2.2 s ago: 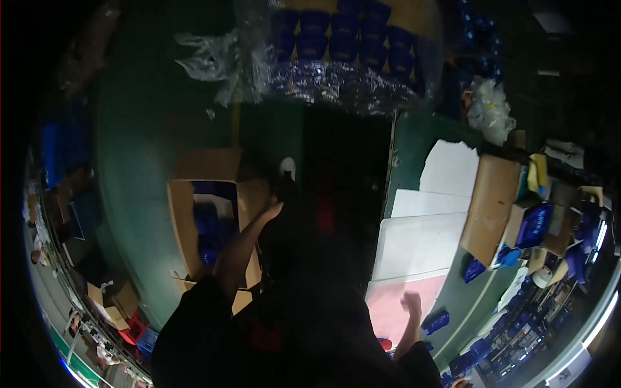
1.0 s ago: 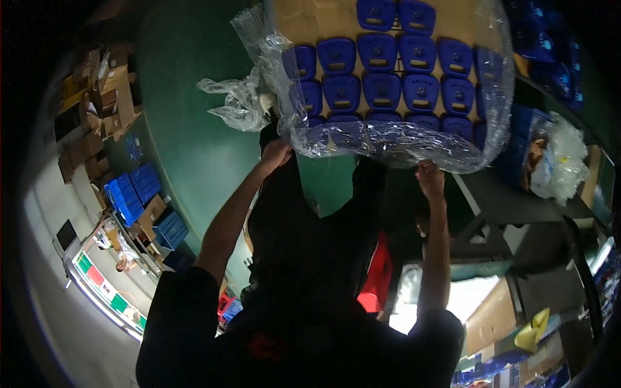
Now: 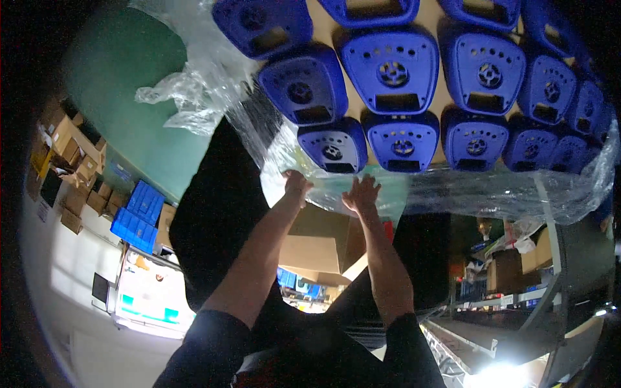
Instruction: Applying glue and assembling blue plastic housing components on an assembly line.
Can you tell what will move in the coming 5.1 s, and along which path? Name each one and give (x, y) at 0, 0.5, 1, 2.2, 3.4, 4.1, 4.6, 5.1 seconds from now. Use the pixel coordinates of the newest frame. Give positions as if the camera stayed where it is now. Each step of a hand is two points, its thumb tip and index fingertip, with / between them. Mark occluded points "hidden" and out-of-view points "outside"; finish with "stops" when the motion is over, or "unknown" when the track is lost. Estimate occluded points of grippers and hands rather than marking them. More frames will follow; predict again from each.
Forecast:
clear plastic pallet wrap: (374, 191) (367, 174) (433, 184) stops
pair of blue housing shells: (310, 15) (310, 15) outside (321, 23) (353, 81) (370, 79) (366, 85) (368, 104)
blue housing shell: (303, 85) (303, 85) (303, 85) (303, 85) (303, 85) (295, 92) (289, 91) (281, 104)
blue housing shell: (390, 71) (390, 71) (390, 71) (390, 71) (390, 71) (396, 83) (391, 88) (390, 108)
bunch of blue housing shells: (514, 15) (514, 15) (514, 15) (498, 22) (528, 25) (533, 26) (541, 44) (538, 40)
left hand: (302, 211)/(307, 188) (284, 179)/(286, 164) (305, 34)/(282, 31) (337, 4)/(257, 8) (368, 114)/(308, 98) (389, 99)/(308, 89) (375, 95)/(299, 91) (360, 116)/(289, 107)
right hand: (345, 190)/(355, 179) (358, 181)/(365, 173) outside unknown

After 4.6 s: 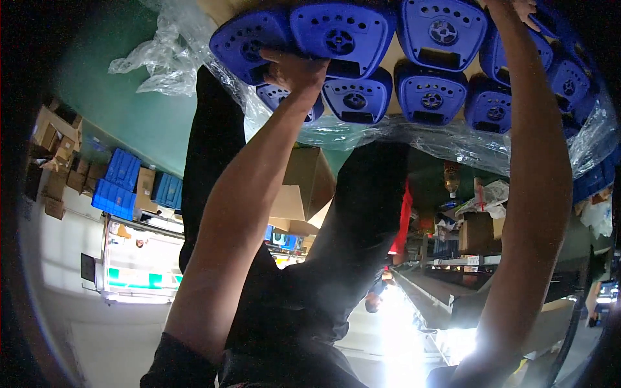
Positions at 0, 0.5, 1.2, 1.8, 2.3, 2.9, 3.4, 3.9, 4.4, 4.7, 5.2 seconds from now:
pair of blue housing shells: (315, 42) (312, 57) (250, 188) outside outside (359, 369) (420, 333) (433, 313) (442, 292) (440, 294) (434, 329)
blue housing shell: (247, 50) (233, 67) (240, 350) outside outside (381, 354) (441, 343) (452, 320) (458, 296) stops
blue housing shell: (343, 44) (332, 64) (262, 365) outside outside (351, 373) (408, 342) (420, 320) (424, 298) (422, 298) (425, 318)
bunch of blue housing shells: (514, 12) (516, 10) (462, 264) outside (326, 367) (335, 340) (380, 342) (402, 322) (427, 284) (428, 279) (430, 293)
left hand: (331, 50)/(257, 50) (311, 70)/(245, 65) (276, 213)/(252, 147) outside (301, 377)/outside (346, 359)/(375, 366) (417, 336)/(444, 335) (428, 316)/(455, 314) (433, 293)/(453, 294) (430, 294)/(452, 296) (426, 335)/(447, 333)

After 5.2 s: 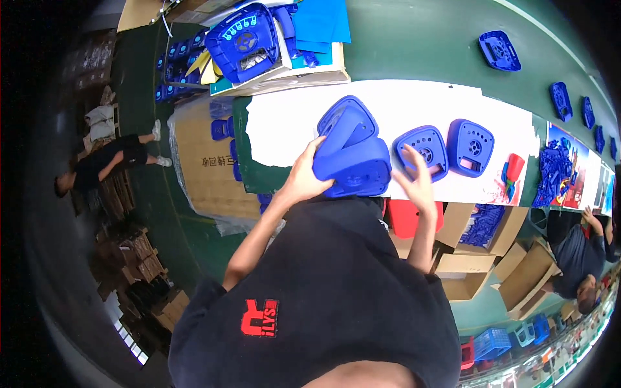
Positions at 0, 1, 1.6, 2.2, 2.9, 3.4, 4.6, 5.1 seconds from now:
pair of blue housing shells: (351, 160) (241, 221) (234, 213) (243, 214) (242, 219) (252, 221) (260, 199) (254, 210)
left hand: (333, 180)/(325, 137) (245, 259)/(239, 204) (210, 195)/(216, 170) (229, 180)/(242, 175) (221, 181)/(243, 180) (219, 240)/(222, 195) (259, 138)/(279, 146) (255, 133)/(282, 150)
right hand: (396, 171)/(409, 148) (288, 197)/(291, 165) (279, 173)/(284, 174) (286, 187)/(301, 202) (290, 200)/(287, 188) (321, 184)/(307, 176) (257, 176)/(256, 149) (241, 190)/(241, 165)

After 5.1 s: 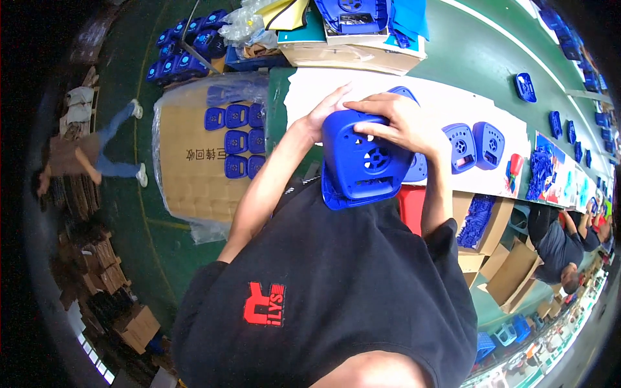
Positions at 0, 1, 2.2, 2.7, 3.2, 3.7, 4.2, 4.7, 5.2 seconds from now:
pair of blue housing shells: (365, 158) (367, 159) (366, 129) (310, 114) (316, 90) stops
blue housing shell: (404, 93) (404, 93) (404, 93) (404, 93) (404, 93) (427, 103) (454, 91) (404, 93) (375, 118)
blue housing shell: (415, 168) (415, 168) (415, 168) (415, 168) (419, 157) (424, 153) (425, 156) hidden hidden
left hand: (346, 86)/(372, 111) (350, 99)/(373, 107) (311, 128)/(334, 137) (303, 135)/(307, 137) (304, 102)/(302, 105) (377, 148)/(380, 128) (369, 137)/(373, 115) (353, 186)/(345, 125) (334, 217)/(324, 159)
right hand: (358, 128)/(352, 104) (359, 119)/(359, 105) (373, 157)/(384, 134) (335, 144)/(345, 128) (390, 165)/(388, 163) (380, 172)/(388, 168) (378, 177)/(382, 176) (393, 175)/(395, 173) (399, 171)/(397, 169)

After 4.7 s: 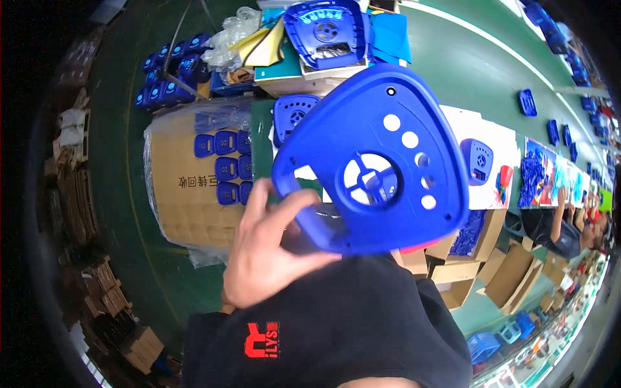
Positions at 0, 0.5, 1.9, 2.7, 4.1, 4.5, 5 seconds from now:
blue housing shell: (374, 165) (327, 229) (382, 317) (362, 309) (327, 265) (327, 271) (329, 266)
blue housing shell: hidden hidden (373, 233) (346, 241) (335, 328) (341, 322) (335, 293)
left hand: (330, 254)/(317, 200) (316, 278)/(301, 230) (327, 227)/(324, 197) (281, 261)/(297, 214) (267, 169)/(290, 158) (275, 177)/(298, 174) (279, 190)/(293, 191)
right hand: (381, 200)/(383, 197) (385, 198)/(384, 194) (348, 206)/(331, 234) (397, 211)/(386, 168) (370, 184)/(351, 176) (361, 179)/(360, 158) (357, 182)/(354, 169)

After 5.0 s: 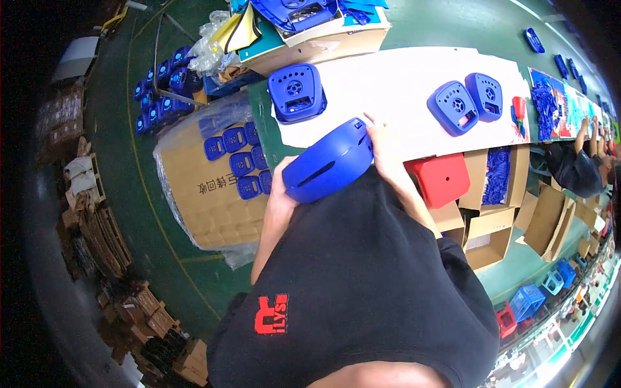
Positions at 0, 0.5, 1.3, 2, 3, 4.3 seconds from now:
blue housing shell: (326, 153) (321, 151) (343, 183) (318, 142) (349, 175) (352, 173)
blue housing shell: (335, 173) (334, 185) (382, 197) (362, 171) (355, 148) (360, 142)
left hand: (291, 155)/(306, 153) (258, 151)/(295, 136) (316, 235)/(330, 166) (277, 100)/(308, 116) (347, 103)/(355, 101) (343, 113)/(353, 107)
right hand: (368, 126)/(363, 116) (381, 170)/(357, 108) (419, 128)/(371, 131) (374, 116)/(400, 141) (314, 100)/(348, 119) (380, 146)/(379, 103)

